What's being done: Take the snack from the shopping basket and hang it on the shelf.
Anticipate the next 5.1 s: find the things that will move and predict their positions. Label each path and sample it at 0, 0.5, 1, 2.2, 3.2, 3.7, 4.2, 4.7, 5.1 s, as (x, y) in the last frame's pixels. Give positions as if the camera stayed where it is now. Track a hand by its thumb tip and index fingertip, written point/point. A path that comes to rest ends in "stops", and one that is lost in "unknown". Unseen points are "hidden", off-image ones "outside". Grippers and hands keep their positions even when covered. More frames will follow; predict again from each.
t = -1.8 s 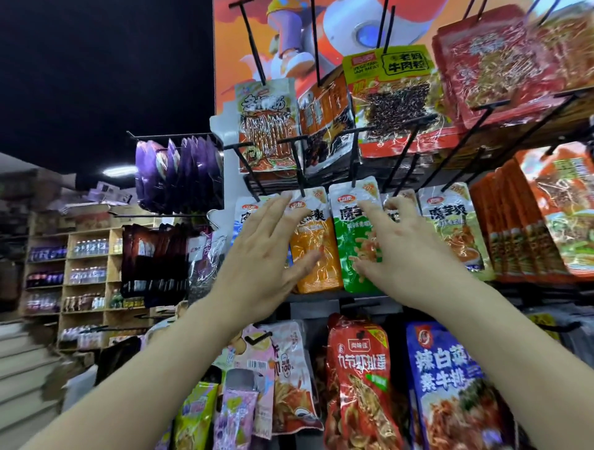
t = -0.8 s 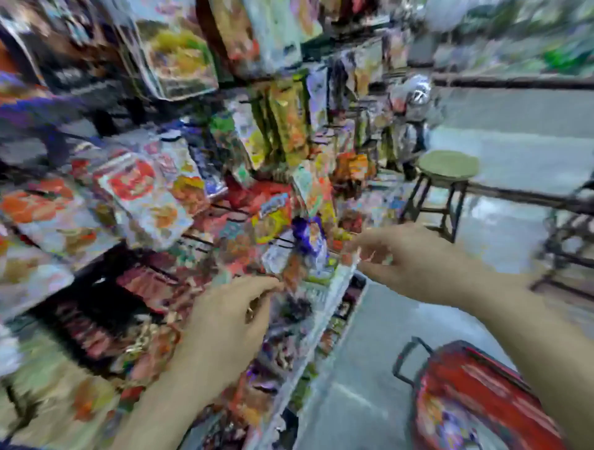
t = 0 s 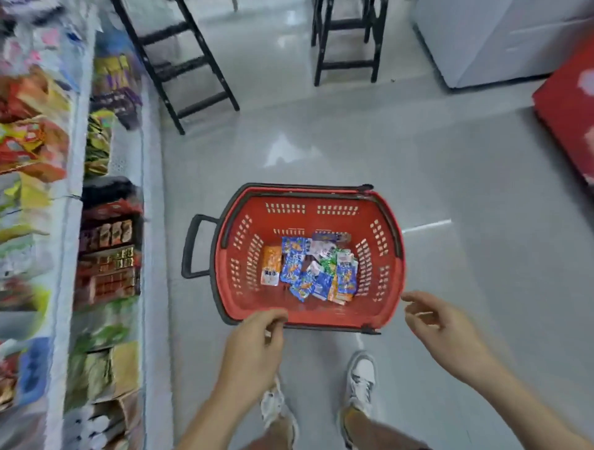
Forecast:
blue konjac snack packet: (346, 274) (346, 274) (346, 274) (324, 233) (219, 206) hidden hidden hidden hidden
blue konjac snack packet: hidden hidden hidden (328, 260) (261, 258) hidden hidden hidden hidden
orange konjac snack packet: (342, 296) (342, 296) (342, 296) (340, 251) (303, 225) hidden hidden hidden hidden
orange konjac snack packet: (334, 295) (334, 295) (334, 295) (340, 274) (284, 268) hidden hidden hidden hidden
green konjac snack packets: (329, 261) (329, 261) (340, 258) (345, 277) (345, 277) (345, 277) hidden hidden hidden
left hand: (279, 328)/(292, 316) (337, 272)/(328, 266) (356, 281)/(349, 265) (320, 238)/(328, 232) (224, 223)/(227, 224) unknown
right hand: (406, 322)/(394, 302) (339, 251)/(339, 236) (350, 265)/(346, 238) (333, 246)/(328, 237) (297, 205)/(298, 193) unknown

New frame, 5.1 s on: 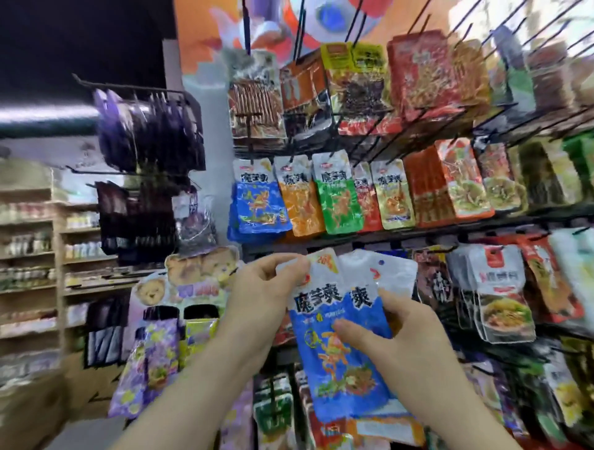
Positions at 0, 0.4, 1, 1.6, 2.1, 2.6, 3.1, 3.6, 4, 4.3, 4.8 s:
blue konjac snack packet: (332, 334) (275, 188) (261, 187) (249, 192) (245, 198) (250, 195) (250, 195) (250, 195) hidden hidden hidden
blue konjac snack packet: (370, 311) (353, 207) (315, 205) (287, 206) (283, 216) (290, 208) (293, 213) (264, 184) (268, 197) (266, 197) (260, 182)
orange konjac snack packet: (390, 283) (366, 264) (328, 254) (308, 252) (309, 253) (307, 259) (303, 258) (303, 219) (296, 254) (299, 253) (297, 240)
orange konjac snack packet: hidden hidden hidden hidden hidden hidden hidden (324, 252) (318, 283) (316, 279) (318, 266)
left hand: (307, 260)/(311, 265) (249, 139)/(253, 142) (250, 142)/(250, 142) (247, 143)/(243, 144) (254, 177)/(239, 170) (231, 174)/(231, 160) (304, 179)/(279, 164) (248, 143)/(256, 143) (247, 139)/(268, 141) (256, 145)/(257, 150) (255, 134)/(255, 137)
right hand: (331, 318)/(356, 326) (333, 180)/(355, 210) (296, 177)/(306, 200) (270, 185)/(293, 201) (263, 194)/(274, 209) (275, 185)/(302, 209) (284, 188)/(283, 205) (290, 188)/(286, 195) (275, 209)/(267, 223) (269, 203)/(270, 213) (272, 188)/(289, 211)

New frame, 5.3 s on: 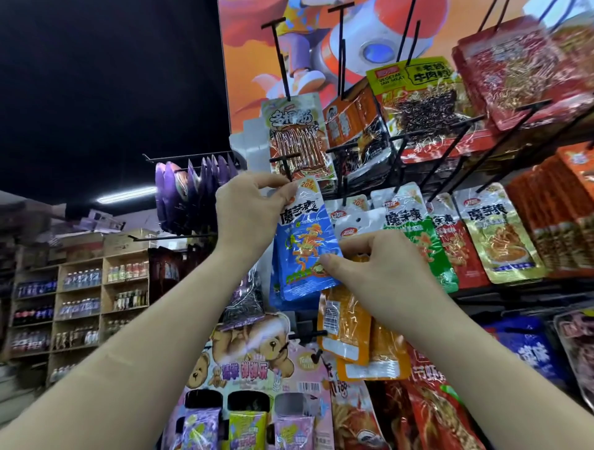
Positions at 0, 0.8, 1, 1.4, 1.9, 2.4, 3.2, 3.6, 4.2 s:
blue konjac snack packet: (304, 241) (308, 254) (325, 260) stops
orange konjac snack packet: (347, 306) (383, 266) (384, 259) (346, 264) (355, 261) (349, 226) (369, 240) (361, 208) (361, 208)
orange konjac snack packet: (383, 343) (429, 318) (436, 310) (424, 282) (433, 310) (432, 291) (458, 274) (441, 271) (408, 268)
left hand: (296, 179)/(289, 181) (297, 221)/(282, 193) (368, 225)/(353, 216) (340, 211)/(353, 224) (349, 199)/(349, 203) (345, 170)/(343, 174) (346, 199)/(336, 201) (446, 230)/(431, 229) (364, 198)/(373, 204)
right hand: (320, 251)/(320, 264) (374, 245)/(424, 161) (372, 250)/(404, 184) (405, 240)/(377, 247) (402, 254)/(371, 271) (382, 229)/(391, 269) (436, 205)/(431, 231) (429, 194)/(429, 238) (378, 241)/(383, 187)

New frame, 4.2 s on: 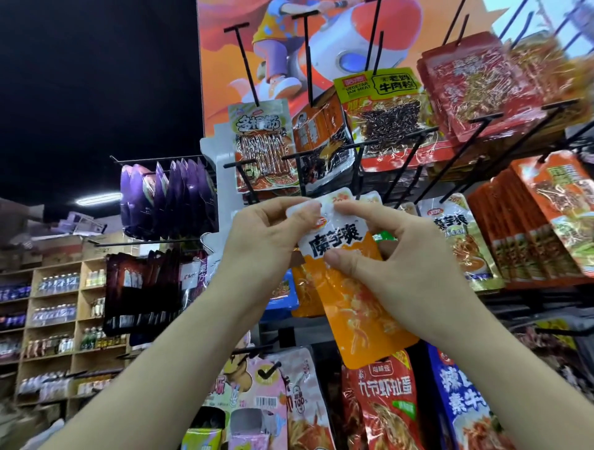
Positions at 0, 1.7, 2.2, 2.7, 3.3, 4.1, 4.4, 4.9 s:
orange konjac snack packet: (351, 280) (314, 259) (323, 273) stops
left hand: (314, 207)/(323, 213) (293, 272)/(272, 220) unknown
right hand: (323, 252)/(331, 197) (300, 261)/(314, 205) (417, 327)/(407, 334) unknown

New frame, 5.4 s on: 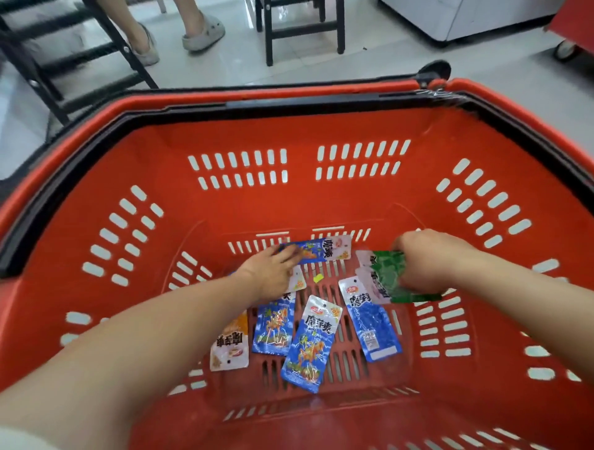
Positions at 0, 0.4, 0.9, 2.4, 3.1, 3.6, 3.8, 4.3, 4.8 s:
blue konjac snack packet: (316, 251) (281, 290) (335, 257) hidden hidden hidden hidden hidden hidden
green konjac snack packets: (392, 276) (351, 267) (356, 250) hidden hidden hidden hidden hidden hidden
left hand: (284, 288)/(288, 272) (251, 300)/(263, 292) (302, 248)/(333, 241) unknown
right hand: (405, 273)/(394, 259) (364, 262)/(367, 254) (334, 251)/(335, 251) unknown

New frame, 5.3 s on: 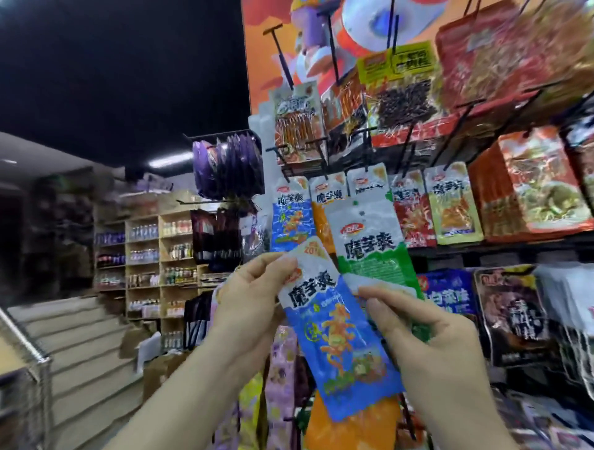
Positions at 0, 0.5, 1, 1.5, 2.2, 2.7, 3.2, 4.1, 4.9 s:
blue konjac snack packet: (336, 329) (279, 220) (284, 209) (287, 213) (291, 212) (298, 218) (289, 217) (267, 198) (267, 198)
orange konjac snack packet: (353, 422) (340, 258) (326, 246) (311, 249) (325, 261) (338, 262) (337, 260) (288, 265) (329, 221)
green konjac snack packets: (373, 260) (333, 173) (316, 172) (303, 181) (311, 191) (326, 198) (329, 192) (370, 246) (377, 243)
left hand: (294, 260)/(299, 262) (270, 176)/(272, 181) (284, 172)/(280, 171) (287, 163)/(281, 172) (281, 171)/(276, 172) (310, 205)/(272, 169) (285, 186)/(259, 160) (303, 241)/(294, 195) (329, 170)/(328, 170)
right hand: (358, 307)/(356, 298) (331, 213)/(333, 181) (321, 204)/(327, 188) (306, 207)/(311, 187) (314, 210)/(325, 179) (333, 219)/(340, 205) (334, 220)/(336, 205) (358, 228)/(363, 178) (337, 218)/(347, 231)

